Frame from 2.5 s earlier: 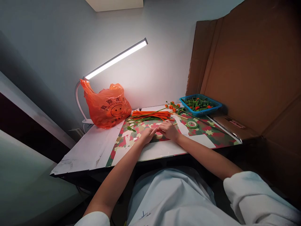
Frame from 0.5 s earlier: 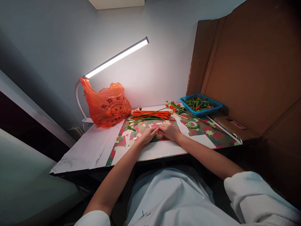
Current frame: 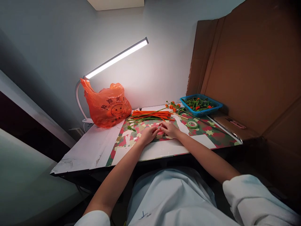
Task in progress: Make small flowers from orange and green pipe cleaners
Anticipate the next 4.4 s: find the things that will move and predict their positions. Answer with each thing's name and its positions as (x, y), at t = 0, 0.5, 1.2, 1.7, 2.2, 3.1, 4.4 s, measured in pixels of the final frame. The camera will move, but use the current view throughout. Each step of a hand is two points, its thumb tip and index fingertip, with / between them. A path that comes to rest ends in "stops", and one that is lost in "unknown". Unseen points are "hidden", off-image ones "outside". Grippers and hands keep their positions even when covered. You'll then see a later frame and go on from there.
right hand: (159, 128)/(159, 129) (161, 128)/(164, 132) (161, 127)/(164, 131) (161, 127)/(164, 131) (162, 127)/(165, 132) stops

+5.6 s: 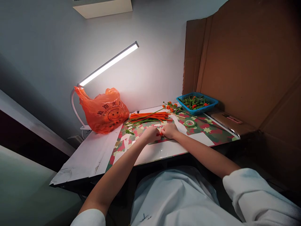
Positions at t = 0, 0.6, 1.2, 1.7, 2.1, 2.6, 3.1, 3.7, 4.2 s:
orange pipe cleaner: (161, 133) (159, 133) (160, 133) (161, 133) (161, 133) (161, 132) (160, 130) (155, 126) (151, 126)
thin wooden stick: hidden hidden hidden hidden hidden hidden hidden (159, 128) (153, 130)
left hand: (157, 137)/(156, 140) (158, 136)/(159, 137) (158, 136)/(156, 139) (158, 136)/(155, 140) (156, 135)/(154, 138) (159, 133)/(157, 135) (158, 130)/(158, 133) (149, 119)/(151, 120) (147, 116)/(150, 121)
right hand: (161, 129)/(164, 133) (162, 128)/(165, 133) (162, 128)/(164, 133) (161, 129)/(164, 133) (162, 129)/(164, 133) (162, 126)/(165, 132) (162, 124)/(164, 131) (157, 122)/(160, 130) (151, 125)/(151, 129)

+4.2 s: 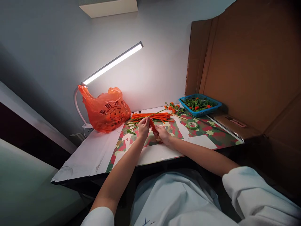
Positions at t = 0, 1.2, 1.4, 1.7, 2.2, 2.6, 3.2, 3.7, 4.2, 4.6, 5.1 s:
orange pipe cleaner: (153, 126) (152, 132) (153, 131) (153, 132) (152, 131) (146, 126) (151, 124) (150, 126) (156, 128) (154, 129) (142, 125)
thin wooden stick: (155, 131) (152, 141) (153, 141) (153, 141) (152, 140) (151, 132) (155, 129) (156, 128) (157, 129) stops
left hand: (149, 117)/(152, 121) (152, 120)/(154, 126) (152, 120)/(154, 126) (152, 120)/(154, 126) (152, 120)/(154, 126) (139, 118)/(143, 121) (149, 120)/(150, 122) (154, 124)/(153, 122) (159, 132)/(159, 131) (158, 129)/(156, 132) (140, 120)/(142, 123)
right hand: (153, 125)/(153, 130) (151, 130)/(153, 133) (151, 130)/(154, 133) (151, 130)/(154, 133) (151, 130)/(153, 133) (150, 131)/(152, 133) (153, 126)/(155, 130) (157, 124)/(161, 129) (160, 127)/(162, 132) (163, 122)/(167, 128) (168, 120)/(170, 127)

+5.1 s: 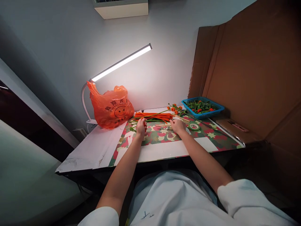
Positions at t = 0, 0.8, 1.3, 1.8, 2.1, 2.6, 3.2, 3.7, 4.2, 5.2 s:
thin wooden stick: (162, 126) (157, 129) stops
green pipe cleaner: hidden hidden hidden (153, 115) (158, 114) (163, 107) (167, 124) (169, 130) (170, 130) (166, 129)
right hand: (171, 120)/(172, 127) (155, 120)/(154, 118) (155, 124)/(155, 121) (160, 113)/(155, 114) (161, 114)/(162, 116) (160, 101)/(160, 104) (159, 120)/(161, 125) (163, 124)/(163, 129) (161, 126)/(162, 130) (161, 127)/(160, 128)

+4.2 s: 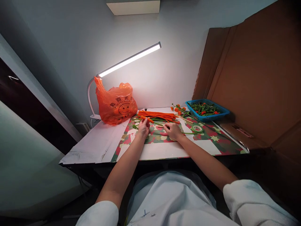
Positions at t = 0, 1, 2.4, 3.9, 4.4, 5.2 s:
orange pipe cleaner: (149, 120) (150, 119) (154, 121) (155, 123) (156, 123) (157, 123)
green pipe cleaner: (173, 131) (169, 129) (162, 127) (150, 119) stops
left hand: (148, 117)/(145, 118) (148, 116)/(144, 117) (155, 120)/(151, 119) (157, 120)/(155, 122) (157, 120)/(158, 121) (155, 118)/(157, 119)

